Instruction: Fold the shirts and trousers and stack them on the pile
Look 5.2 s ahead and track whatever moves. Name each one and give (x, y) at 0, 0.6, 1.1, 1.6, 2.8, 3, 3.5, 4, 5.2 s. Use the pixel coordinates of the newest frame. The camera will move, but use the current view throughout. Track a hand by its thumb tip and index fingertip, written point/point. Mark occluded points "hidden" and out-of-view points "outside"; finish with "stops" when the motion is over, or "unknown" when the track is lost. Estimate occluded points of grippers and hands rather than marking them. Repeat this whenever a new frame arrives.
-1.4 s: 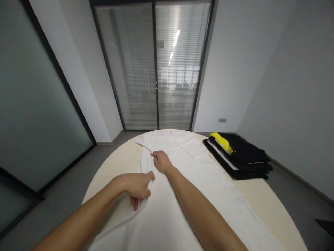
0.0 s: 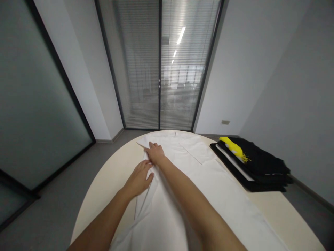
white T-shirt: (185, 188) (183, 185) (183, 182) (190, 191) (187, 183) (189, 186) (180, 180) (181, 181) (191, 192)
left hand: (152, 173)/(154, 167) (154, 176)/(157, 166) (159, 184)/(162, 170) (174, 208)/(169, 184) (172, 209)/(168, 182) (170, 204)/(166, 178) (161, 179)/(160, 160) (164, 174)/(161, 159) (151, 183)/(152, 181)
right hand: (148, 153)/(145, 150) (156, 144)/(155, 136) (154, 146)/(154, 140) (153, 155)/(153, 149) (153, 142)/(154, 139) (161, 142)/(162, 141) (166, 149)/(168, 145) (177, 154)/(184, 149) (158, 196)/(155, 192)

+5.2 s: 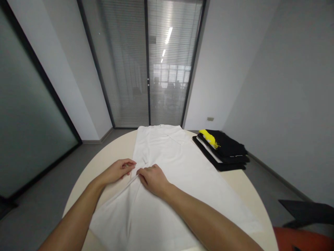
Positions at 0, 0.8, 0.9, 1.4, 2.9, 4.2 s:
left hand: (135, 168)/(137, 167) (137, 171)/(138, 169) (137, 171)/(138, 169) (139, 168)/(138, 165) (137, 162)/(137, 155) (154, 152)/(151, 156)
right hand: (141, 177)/(139, 176) (136, 212)/(132, 209) (148, 217)/(144, 212) outside/(150, 242) outside (165, 202)/(157, 202)

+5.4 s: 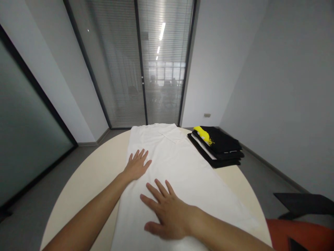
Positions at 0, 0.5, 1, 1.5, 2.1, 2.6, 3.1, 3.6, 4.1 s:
white T-shirt: (167, 173) (166, 173) (166, 173) (165, 173) (164, 173) (160, 174) stops
left hand: (150, 161)/(148, 152) (149, 164)/(148, 156) (153, 172)/(152, 159) unknown
right hand: (146, 232)/(142, 196) (185, 167)/(187, 163) (204, 167)/(207, 166) (202, 162)/(206, 163) (197, 159)/(198, 159) (183, 159)/(184, 160) (168, 177)/(167, 166) (173, 200)/(166, 176) (173, 248)/(157, 209)

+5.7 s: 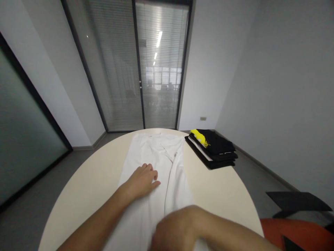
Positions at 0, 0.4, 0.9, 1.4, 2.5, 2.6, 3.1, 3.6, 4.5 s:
white T-shirt: (156, 183) (156, 181) (155, 177) (153, 176) (150, 176) (150, 176) (150, 176) (151, 178) (153, 178)
left hand: (159, 182)/(156, 182) (171, 180)/(168, 181) (171, 180)/(170, 182) (166, 178)/(166, 178) (160, 171)/(159, 176) (161, 173)/(159, 178) (158, 170)/(156, 178) (159, 172)/(156, 179) (156, 175)/(163, 172)
right hand: outside (177, 144)/(180, 144) (182, 143)/(181, 139) (170, 138)/(170, 128) (156, 144)/(158, 144) (156, 144)/(160, 143) (155, 142)/(156, 143) (168, 144)/(167, 141) (168, 147)/(172, 146)

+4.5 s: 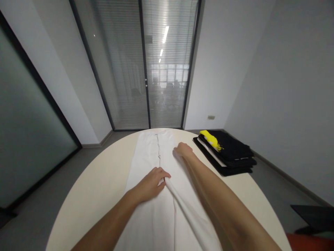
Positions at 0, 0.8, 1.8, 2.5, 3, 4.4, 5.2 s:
left hand: (164, 182)/(171, 179) (162, 178)/(166, 173) (151, 171)/(152, 164) (153, 172)/(158, 171) (149, 181)/(156, 184) (154, 187)/(160, 188) (155, 179)/(160, 174)
right hand: (176, 149)/(179, 148) (165, 173)/(163, 171) outside outside outside (167, 234)/(158, 235) outside/(163, 247)

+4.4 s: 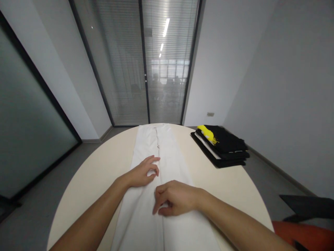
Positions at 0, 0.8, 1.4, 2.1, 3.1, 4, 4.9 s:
left hand: (151, 176)/(157, 176) (152, 169)/(157, 164) (143, 156)/(145, 151) (133, 152)/(135, 147) (137, 153)/(136, 145) (139, 154)/(138, 148) (138, 155)/(138, 149)
right hand: (161, 215)/(153, 215) (165, 231)/(157, 225) outside (144, 151)/(148, 148) (148, 145)/(146, 137) (151, 151)/(149, 143) (154, 157)/(157, 158)

